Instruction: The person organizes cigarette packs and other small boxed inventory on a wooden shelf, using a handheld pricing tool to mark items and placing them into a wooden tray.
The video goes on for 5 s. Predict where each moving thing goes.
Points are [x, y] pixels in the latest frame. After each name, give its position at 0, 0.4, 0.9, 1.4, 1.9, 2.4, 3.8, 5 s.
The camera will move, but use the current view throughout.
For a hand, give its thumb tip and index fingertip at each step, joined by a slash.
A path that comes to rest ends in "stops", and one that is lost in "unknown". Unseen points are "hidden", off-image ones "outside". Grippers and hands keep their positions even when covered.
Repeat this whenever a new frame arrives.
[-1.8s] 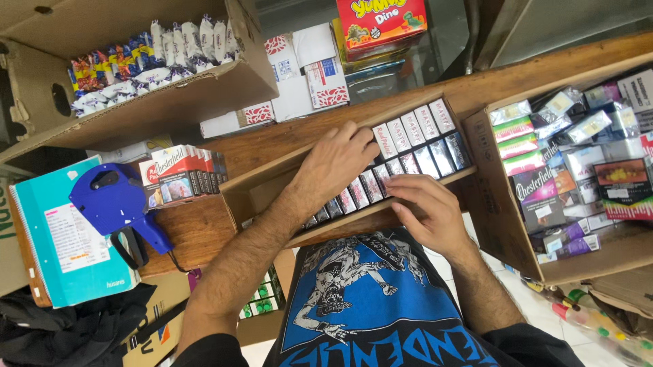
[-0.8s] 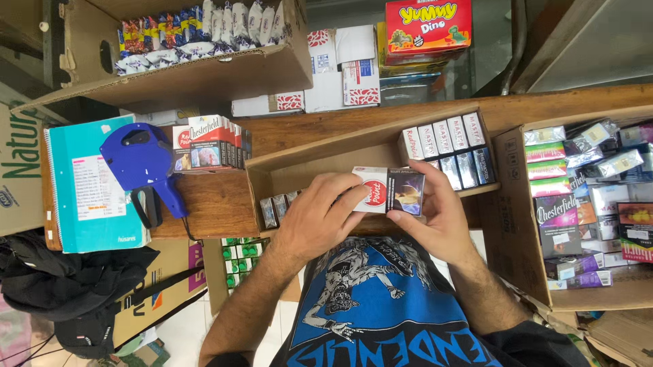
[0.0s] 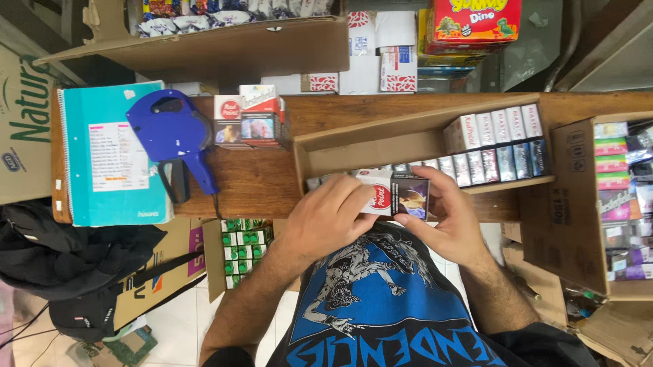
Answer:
Red Point cigarette pack: [393, 194] [337, 204] [307, 200] [298, 192] [327, 176] [312, 178] [294, 191] [269, 198]
left hand: [372, 206]/[374, 193] [304, 211]/[310, 200] [268, 209]/[273, 207] [259, 201]/[264, 193] [269, 206]/[277, 204] [184, 189]/[175, 185] [171, 175]/[167, 172] [234, 201]/[234, 184]
right hand: [403, 220]/[420, 167] [347, 228]/[369, 177] [315, 226]/[339, 181] [313, 215]/[337, 167] [323, 206]/[355, 162] [312, 203]/[342, 156] [298, 215]/[319, 163] [284, 221]/[299, 171]

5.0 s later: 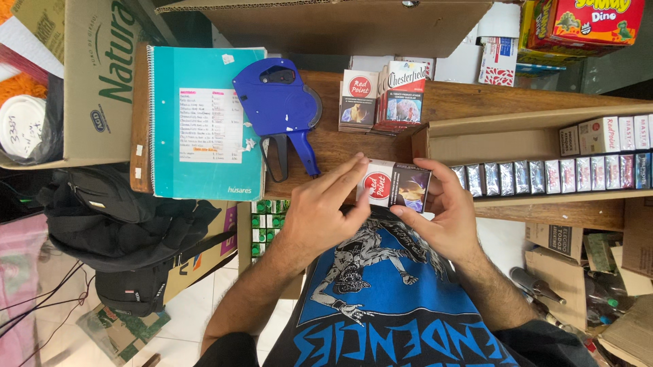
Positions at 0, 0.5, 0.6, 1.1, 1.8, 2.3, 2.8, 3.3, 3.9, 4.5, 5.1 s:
Red Point cigarette pack: [394, 186] [398, 180] [397, 179] [394, 181] [396, 181] [378, 186] [377, 192] [380, 194] [374, 186] [355, 100] [360, 101]
left hand: [360, 186]/[369, 167] [373, 190]/[371, 170] [375, 188]/[370, 178] [363, 179]/[367, 182] [267, 168]/[266, 168] [233, 148]/[239, 139] [235, 148]/[235, 136] [241, 142]/[239, 145] [300, 178]/[297, 159] [344, 94]/[336, 72] [355, 93]/[351, 70]
right hand: [397, 211]/[420, 159] [398, 208]/[426, 156] [398, 208]/[427, 157] [397, 206]/[425, 158] [395, 208]/[422, 158] [380, 213]/[402, 160] [378, 218]/[403, 168] [379, 219]/[408, 172] [370, 213]/[403, 166] [383, 210]/[406, 169] [421, 208]/[434, 183]

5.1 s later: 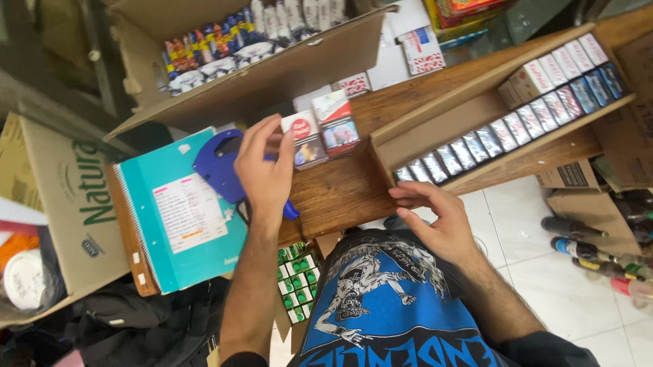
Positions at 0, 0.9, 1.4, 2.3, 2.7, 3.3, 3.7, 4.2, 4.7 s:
Red Point cigarette pack: [534, 79] [500, 96] [485, 103] [445, 158] [419, 175] [428, 169] [428, 161] stops
left hand: [294, 136]/[282, 119] [512, 97]/[527, 87] [503, 98]/[505, 99] [433, 164]/[433, 143] [398, 176]/[401, 164] [407, 167]/[405, 158] [412, 160]/[415, 155] [410, 157]/[410, 148] [417, 155]/[412, 143]
right hand: [398, 210]/[399, 184] [564, 130]/[568, 107] [566, 122]/[566, 103] [462, 185]/[474, 132] [430, 206]/[448, 155] [441, 197]/[457, 148] [444, 190]/[460, 140] [445, 186]/[459, 138] [443, 183]/[458, 135]

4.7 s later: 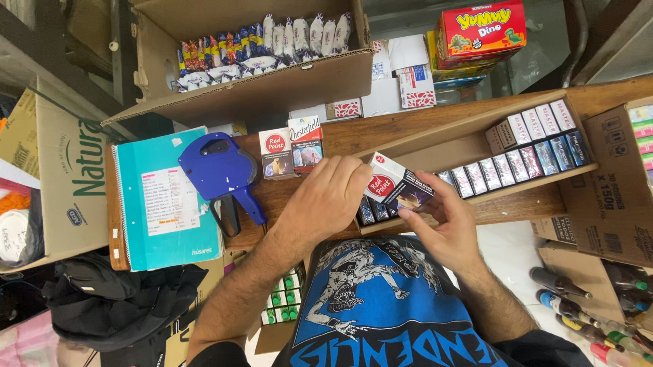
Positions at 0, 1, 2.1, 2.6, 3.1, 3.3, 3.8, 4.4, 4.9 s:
Red Point cigarette pack: [396, 188] [400, 184] [366, 195] [324, 204] [322, 209] [324, 207] [317, 211] [300, 193] [281, 147]
left hand: [365, 185]/[368, 173] [372, 178]/[372, 172] [215, 208]/[211, 204] [192, 221]/[187, 220] [231, 166]/[231, 163] [196, 182]/[189, 174] [191, 205]/[184, 201] [292, 213]/[276, 171] [275, 153]/[257, 130]
right hand: [403, 214]/[422, 172] [405, 211]/[423, 165] [380, 217]/[387, 173] [340, 224]/[338, 181] [337, 231]/[337, 185] [340, 230]/[340, 184] [334, 232]/[330, 187] [323, 224]/[328, 173] [354, 209]/[356, 181]

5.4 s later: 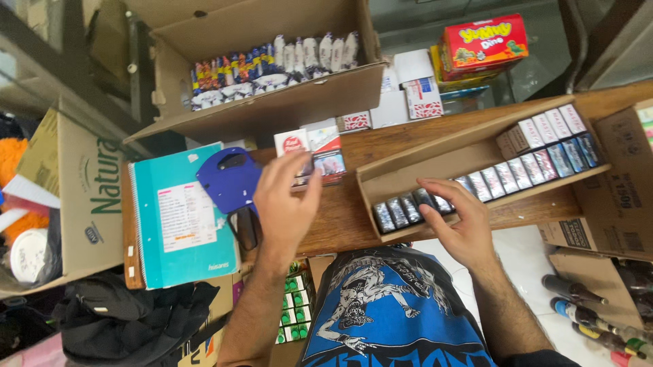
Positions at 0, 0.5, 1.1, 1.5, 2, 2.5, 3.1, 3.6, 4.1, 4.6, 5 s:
Master cigarette pack: [527, 135] [527, 135] [522, 138] [524, 176] [524, 182] [487, 197] [434, 218] [388, 241] [381, 230] [383, 219] [399, 207]
left hand: [317, 169]/[309, 156] [489, 171]/[504, 159] [510, 149]/[515, 147] [512, 176]/[521, 170] [520, 209]/[522, 162] [498, 196]/[493, 179] [441, 229]/[435, 226] [378, 241]/[376, 238] [367, 239]/[365, 235] [367, 212]/[371, 217] [381, 217]/[380, 222]
right hand: [420, 206]/[423, 186] [512, 197]/[521, 179] [538, 196]/[542, 177] [516, 212]/[530, 158] [509, 213]/[522, 152] [499, 204]/[466, 181] [450, 227]/[431, 202] [406, 249]/[392, 220] [399, 240]/[388, 205] [398, 231]/[384, 195] [415, 217]/[401, 190]

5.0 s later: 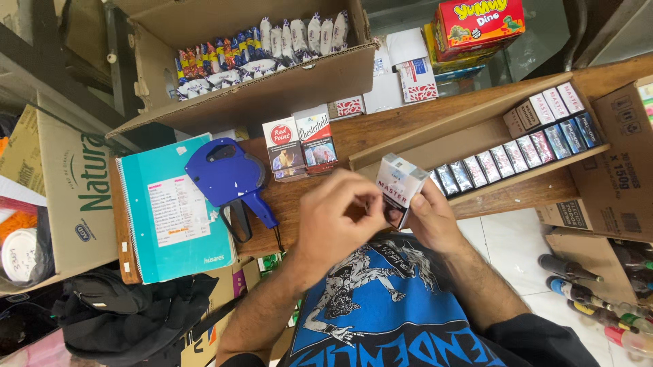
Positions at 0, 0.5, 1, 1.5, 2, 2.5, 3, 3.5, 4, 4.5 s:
Master cigarette pack: [398, 189] [399, 170] [396, 185] [393, 191] [384, 194] [374, 199] [359, 205] [362, 207] [359, 208] [358, 212]
small white price sticker: hidden [423, 212] [360, 208] [321, 206] [305, 204] [185, 211] [186, 221] hidden hidden hidden
left hand: [379, 199]/[378, 204] [404, 208]/[408, 207] [331, 206]/[321, 204] [314, 209]/[316, 204] [297, 211]/[299, 201] [189, 211]/[184, 204] [179, 224]/[172, 208] [184, 218]/[172, 210] [198, 213]/[191, 218] [195, 218]/[189, 217]
right hand: [415, 198]/[399, 170] [416, 179]/[407, 153] [416, 183]/[387, 163] [414, 186]/[381, 170] [403, 191]/[373, 175] [393, 195]/[365, 178] [378, 201]/[350, 187] [382, 202]/[353, 189] [376, 205]/[349, 189] [374, 208]/[349, 190]

